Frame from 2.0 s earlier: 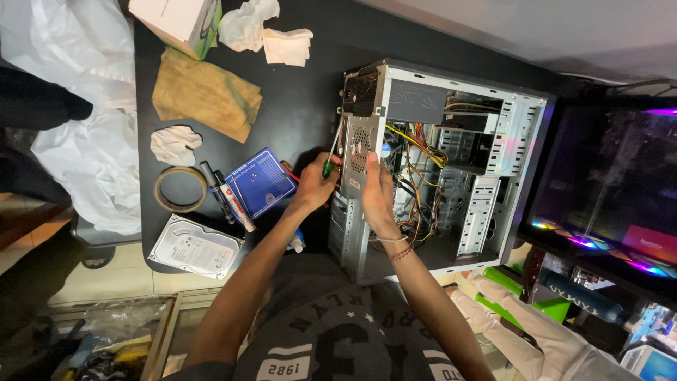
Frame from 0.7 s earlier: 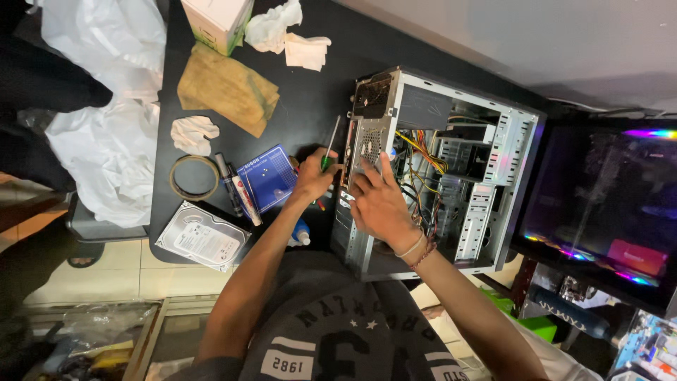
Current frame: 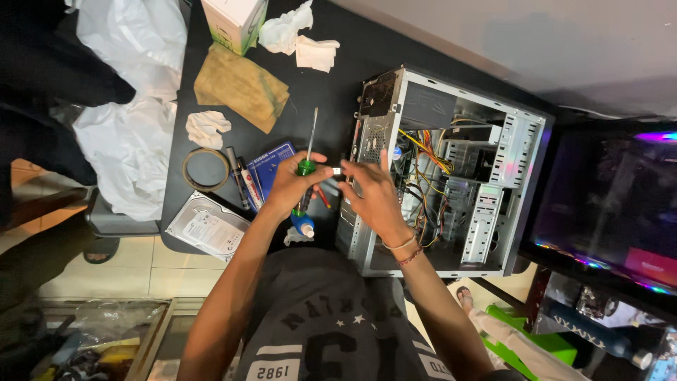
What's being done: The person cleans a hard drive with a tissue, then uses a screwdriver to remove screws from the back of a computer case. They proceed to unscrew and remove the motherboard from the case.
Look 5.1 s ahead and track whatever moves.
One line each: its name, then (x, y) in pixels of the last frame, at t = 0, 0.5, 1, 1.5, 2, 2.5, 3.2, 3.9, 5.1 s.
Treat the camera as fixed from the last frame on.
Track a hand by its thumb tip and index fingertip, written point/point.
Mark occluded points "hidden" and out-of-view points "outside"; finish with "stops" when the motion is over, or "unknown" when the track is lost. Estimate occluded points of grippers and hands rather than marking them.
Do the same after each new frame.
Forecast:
green and black screwdriver: (307, 164) (298, 179) (310, 186) (308, 183) (309, 184) (312, 189) (316, 193) (315, 197) (266, 175)
small USB dongle: (336, 170) (347, 222) (443, 298) (431, 269) (451, 280) (481, 294) (502, 297) (466, 283) (303, 180)
left hand: (333, 178)/(326, 167) (327, 194)/(319, 177) (345, 212)/(335, 184) (344, 202)/(332, 180) (344, 200)/(333, 184) (350, 219)/(340, 188) (354, 223)/(344, 197) (352, 227)/(344, 202) (294, 184)/(283, 178)
right hand: (341, 189)/(341, 167) (343, 192)/(333, 195) (356, 200)/(344, 216) (350, 209)/(341, 209) (357, 209)/(346, 206) (358, 210)/(348, 206) (363, 215)/(352, 211) (362, 209)/(351, 210) (299, 174)/(297, 171)

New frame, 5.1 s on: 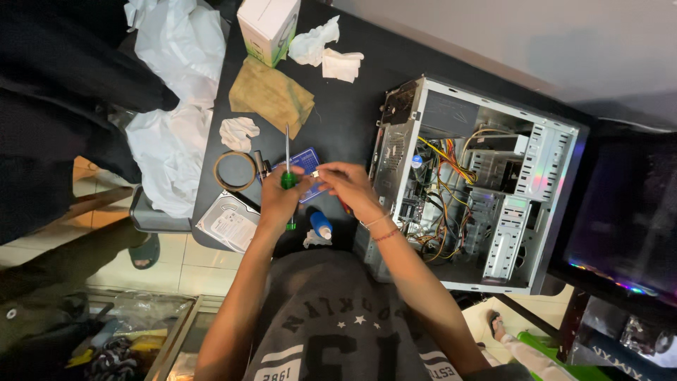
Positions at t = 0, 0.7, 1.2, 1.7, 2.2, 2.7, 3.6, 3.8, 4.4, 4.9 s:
green and black screwdriver: (289, 177) (289, 171) (288, 168) (286, 168) (286, 166) (288, 161) (298, 163) (318, 171) (399, 176) (436, 200)
small USB dongle: (315, 174) (306, 148) stops
left hand: (315, 187)/(304, 181) (307, 179)/(302, 173) (308, 175)/(303, 167) (305, 175)/(301, 167) (304, 169)/(299, 160) (308, 164)/(303, 153) (306, 161)/(311, 159) (317, 172)/(329, 160) (373, 164)/(386, 154) (431, 183)/(439, 168)
right hand: (319, 177)/(319, 175) (320, 169)/(314, 164) (322, 174)/(313, 167) (321, 176)/(313, 165) (317, 175)/(311, 160) (313, 168)/(307, 154) (325, 162)/(319, 168) (324, 174)/(326, 182) (395, 196)/(383, 181) (429, 215)/(421, 207)

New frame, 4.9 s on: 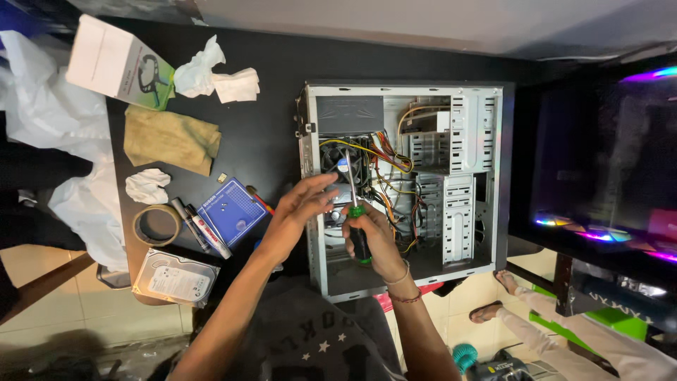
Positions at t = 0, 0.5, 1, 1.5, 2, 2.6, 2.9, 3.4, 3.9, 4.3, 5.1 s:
green and black screwdriver: (355, 208) (354, 204) (370, 199) (391, 190) (401, 188) (377, 198) (366, 201) (362, 232) (348, 254) (328, 247) (398, 217)
left hand: (325, 204)/(335, 182) (358, 213)/(350, 187) (366, 209)/(347, 178) (392, 174)/(362, 145) (385, 168)/(349, 140) (375, 177)/(361, 156) (358, 192)/(352, 171) (349, 220)/(349, 195) (308, 230)/(306, 206) (233, 224)/(232, 201) (378, 256)/(380, 252)
right hand: (350, 227)/(342, 219) (354, 221)/(339, 214) (367, 208)/(360, 200) (388, 202)/(380, 198) (398, 196)/(389, 195) (375, 208)/(366, 206) (363, 207)/(354, 207) (367, 230)/(349, 243) (353, 258)/(345, 270) (332, 260)/(323, 265) (408, 228)/(391, 230)

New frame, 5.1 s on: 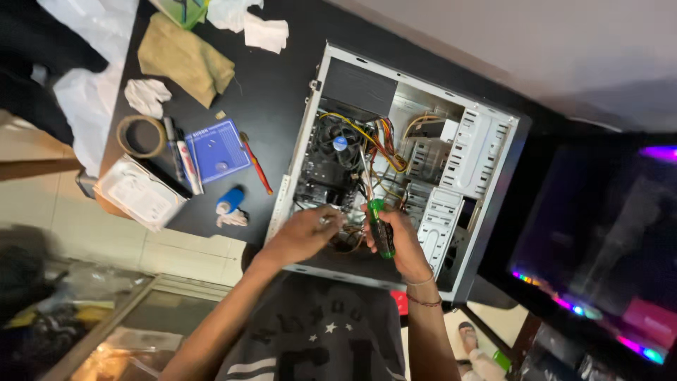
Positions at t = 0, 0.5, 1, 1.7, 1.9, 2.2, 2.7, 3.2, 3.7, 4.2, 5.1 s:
green and black screwdriver: (374, 204) (377, 199) (380, 199) (379, 204) (381, 199) (388, 194) (392, 183) (398, 188) (392, 193) (387, 193) (379, 217)
left hand: (339, 230)/(344, 230) (341, 210)/(325, 210) (337, 210)/(338, 209) (338, 211)/(338, 212) (347, 209)/(335, 211) (363, 209)/(354, 195) (369, 199)/(356, 200) (377, 191)/(373, 183) (361, 193)/(347, 176) (351, 214)/(341, 203) (346, 239)/(335, 219)
right hand: (379, 217)/(364, 216) (383, 210)/(368, 211) (387, 210)/(372, 211) (383, 213)/(371, 216) (385, 210)/(372, 214) (391, 203)/(379, 206) (397, 190)/(386, 192) (404, 194)/(391, 194) (399, 202)/(385, 197) (395, 205)/(381, 195) (387, 230)/(376, 218)

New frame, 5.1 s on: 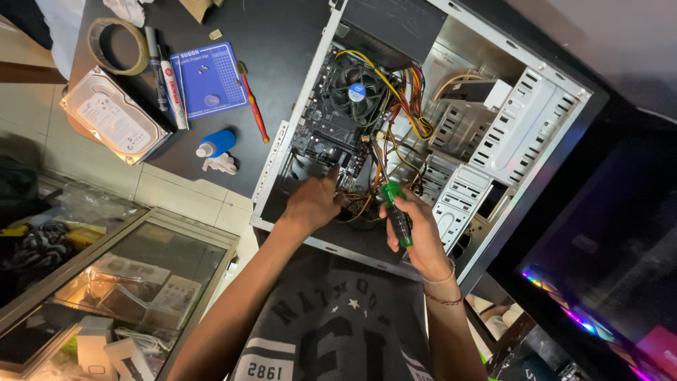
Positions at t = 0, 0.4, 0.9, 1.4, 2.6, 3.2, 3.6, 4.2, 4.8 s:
green and black screwdriver: (389, 188) (388, 193) (398, 194) (417, 190) (445, 89) (447, 79) (441, 83) stops
left hand: (347, 207)/(339, 182) (337, 207)/(340, 175) (334, 207)/(351, 184) (365, 164)/(365, 156) (390, 133)/(389, 124) stops
right hand: (397, 205)/(386, 189) (394, 208)/(383, 193) (404, 210)/(390, 196) (423, 207)/(410, 188) (448, 108)/(441, 99) (453, 95)/(443, 87) (448, 95)/(440, 88) (446, 90)/(444, 89) (444, 89)/(443, 87)

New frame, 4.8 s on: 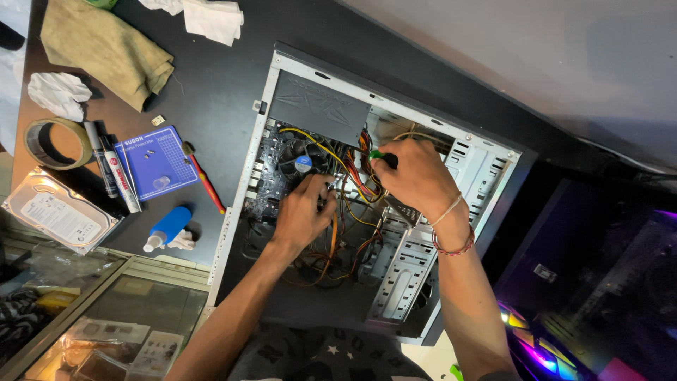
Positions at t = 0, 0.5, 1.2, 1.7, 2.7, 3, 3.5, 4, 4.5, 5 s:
green and black screwdriver: (376, 156) (372, 160) (368, 159) (372, 168) (371, 163) (370, 162) (377, 157) (381, 161) (396, 161) (383, 160)
left hand: (334, 203)/(333, 191) (334, 203)/(333, 191) (354, 184)/(355, 161) (366, 185)/(375, 155) (366, 184)/(369, 157) (371, 181)/(371, 150) (371, 193)/(370, 175) (337, 191)/(327, 172) stops
right hand: (377, 164)/(380, 157) (374, 178)/(373, 162) (369, 173)/(378, 142) (370, 183)/(370, 156) (382, 184)/(390, 160) (372, 184)/(376, 180) (399, 171)/(396, 150) (383, 171)/(392, 157) (411, 177)/(416, 164) (398, 174)/(401, 161)

